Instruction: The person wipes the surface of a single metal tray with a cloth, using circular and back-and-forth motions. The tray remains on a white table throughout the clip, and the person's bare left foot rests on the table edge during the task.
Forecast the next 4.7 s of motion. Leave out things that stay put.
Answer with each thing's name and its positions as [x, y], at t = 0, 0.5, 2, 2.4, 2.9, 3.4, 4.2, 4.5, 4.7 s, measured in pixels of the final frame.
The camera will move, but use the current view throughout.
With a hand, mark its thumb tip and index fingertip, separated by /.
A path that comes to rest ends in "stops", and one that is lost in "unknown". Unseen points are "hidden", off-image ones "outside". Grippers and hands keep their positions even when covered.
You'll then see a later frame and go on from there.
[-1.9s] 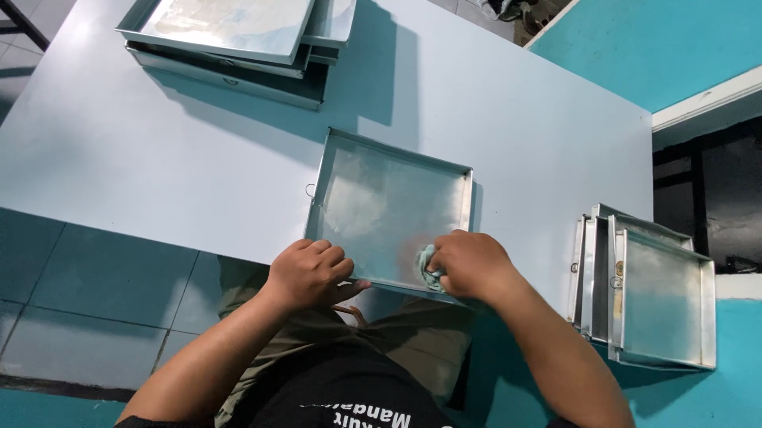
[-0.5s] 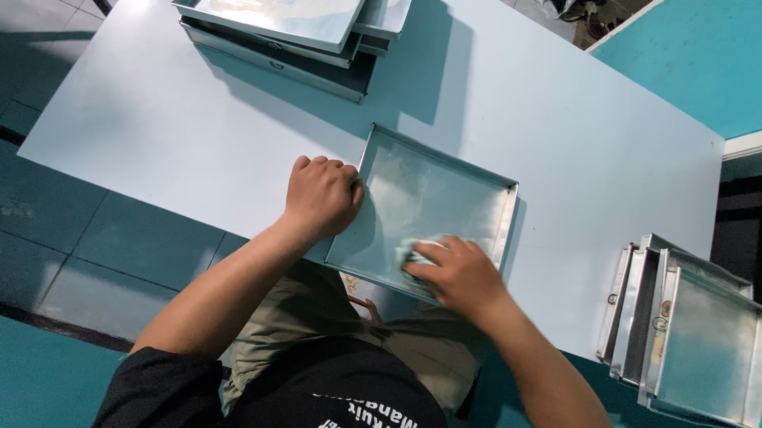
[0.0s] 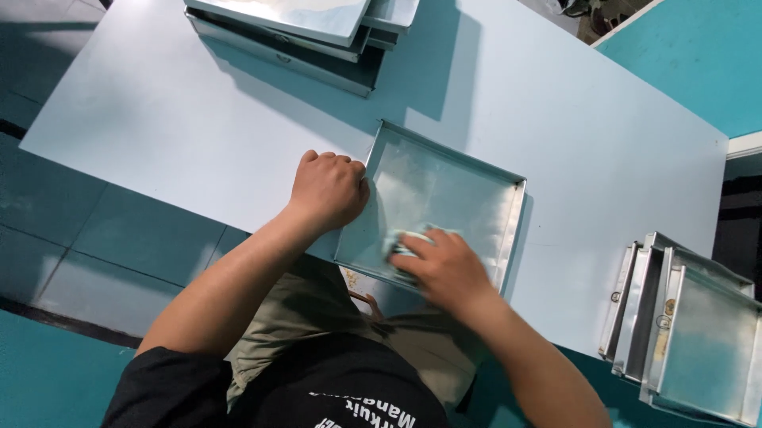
light green cloth: [405, 250] [396, 244] [462, 247] [376, 201] [470, 246] [376, 189] [376, 185] [429, 199] [475, 213]
left hand: [358, 179]/[351, 183] [360, 181]/[354, 184] [362, 182]/[353, 187] [367, 179]/[354, 185] [364, 186]/[354, 187] [364, 200]/[354, 188] [365, 197]/[353, 187] [359, 200]/[353, 189] [358, 199]/[355, 191]
right hand: [412, 265]/[395, 262] [395, 258]/[381, 253] [473, 262]/[457, 251] [388, 224]/[375, 208] [481, 263]/[464, 248] [392, 215]/[375, 196] [389, 204]/[376, 188] [442, 218]/[426, 201] [487, 217]/[470, 204]

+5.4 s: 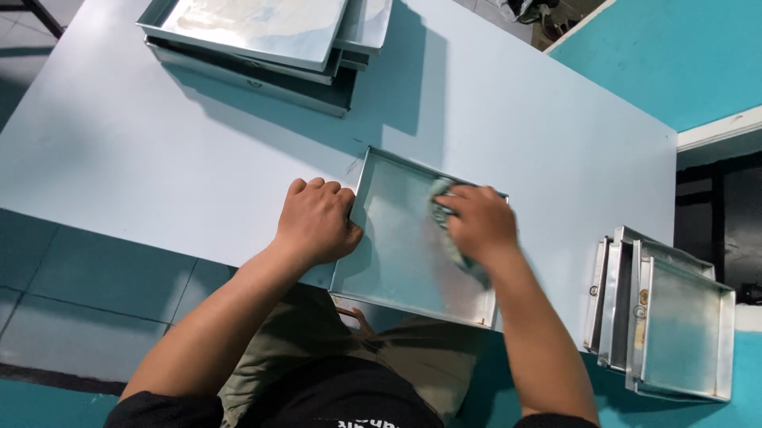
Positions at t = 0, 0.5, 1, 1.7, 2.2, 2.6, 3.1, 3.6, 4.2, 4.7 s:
light green cloth: [446, 216] [379, 174] [384, 232] [368, 212] [448, 211] [367, 170] [367, 210] [369, 171] [448, 199] [471, 208]
left hand: [347, 223]/[342, 212] [348, 223]/[344, 211] [348, 223]/[343, 211] [354, 221]/[344, 210] [347, 224]/[345, 212] [346, 220]/[344, 209] [352, 221]/[344, 210] [347, 218]/[344, 207] [347, 224]/[341, 213] [360, 212]/[343, 214]
right hand: [455, 219]/[441, 203] [389, 191]/[381, 178] [394, 251]/[380, 236] [379, 240]/[364, 224] [454, 219]/[443, 200] [375, 185]/[368, 173] [386, 232]/[368, 216] [378, 183]/[374, 176] [456, 191]/[449, 187] [479, 201]/[480, 193]

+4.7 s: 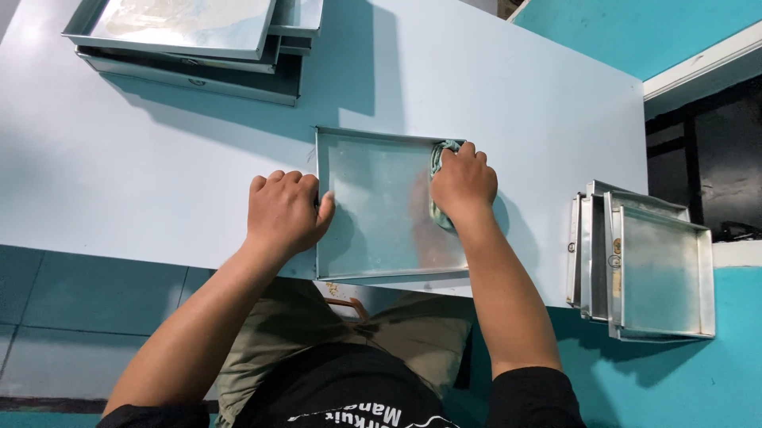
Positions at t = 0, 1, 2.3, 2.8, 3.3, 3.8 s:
light green cloth: [441, 181] [327, 158] [401, 248] [389, 241] [333, 166] [367, 153]
right hand: [446, 173]/[448, 165] [336, 174]/[334, 168] [424, 266]/[402, 272] [412, 253]/[388, 250] [346, 174]/[331, 168] [372, 153]/[368, 154]

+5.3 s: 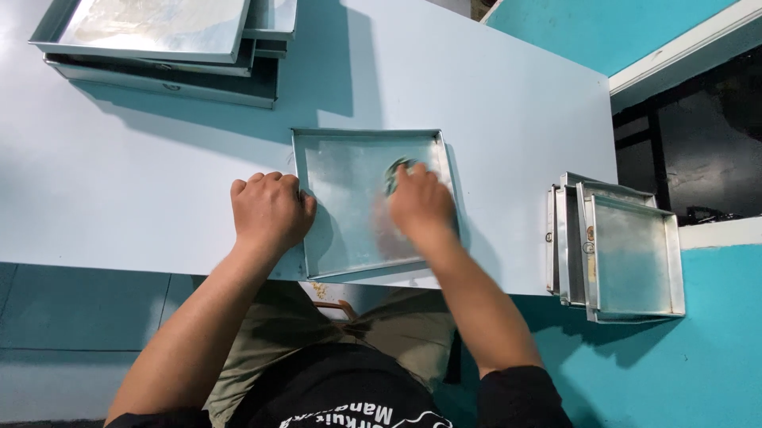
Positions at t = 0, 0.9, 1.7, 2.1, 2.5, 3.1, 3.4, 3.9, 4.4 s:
light green cloth: [399, 177] [333, 199] [325, 211] [408, 193] [346, 233] [400, 250] [341, 228] [441, 251] [333, 220]
right hand: [403, 191]/[405, 172] [344, 215]/[331, 197] [338, 233]/[322, 217] [415, 199]/[404, 182] [337, 262]/[319, 264] [424, 270]/[408, 272] [319, 256]/[316, 268] [451, 260]/[441, 268] [338, 235]/[325, 240]

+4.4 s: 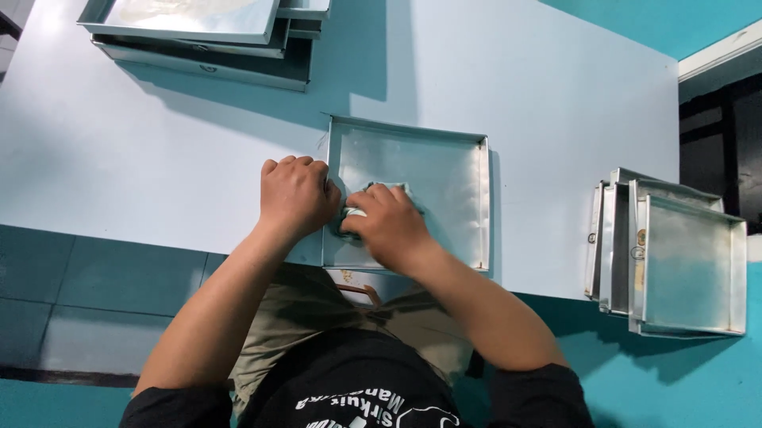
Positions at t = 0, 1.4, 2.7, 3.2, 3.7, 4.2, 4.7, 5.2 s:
light green cloth: [360, 208] [421, 247] [395, 219] [449, 243] [447, 240] [456, 243] [457, 158] [448, 227]
left hand: [324, 184]/[320, 185] [322, 186]/[319, 187] [322, 186]/[316, 189] [332, 186]/[313, 184] [415, 286]/[414, 268] [421, 270]/[410, 272] stops
right hand: [364, 224]/[351, 228] [438, 267]/[428, 264] [355, 242]/[357, 250] [444, 239]/[447, 245] [447, 246]/[446, 250] [454, 262]/[461, 233] [469, 165]/[472, 160] [460, 232]/[456, 224]

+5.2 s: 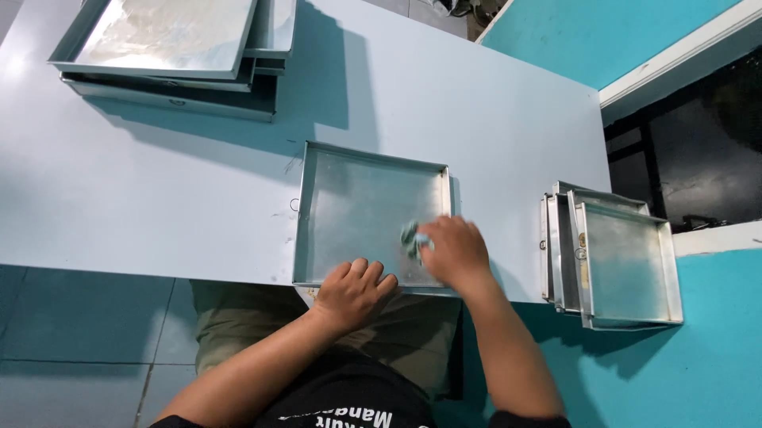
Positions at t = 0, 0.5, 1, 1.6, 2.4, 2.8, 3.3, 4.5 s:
light green cloth: [413, 240] [414, 216] [403, 224] [391, 188] [352, 185] [327, 212] [307, 258] [397, 192]
right hand: [424, 243]/[420, 237] [426, 215]/[420, 208] [416, 228]/[409, 218] [402, 184]/[397, 175] [362, 183]/[357, 173] [340, 217]/[332, 205] [314, 255]/[307, 250] [399, 169]/[407, 163]

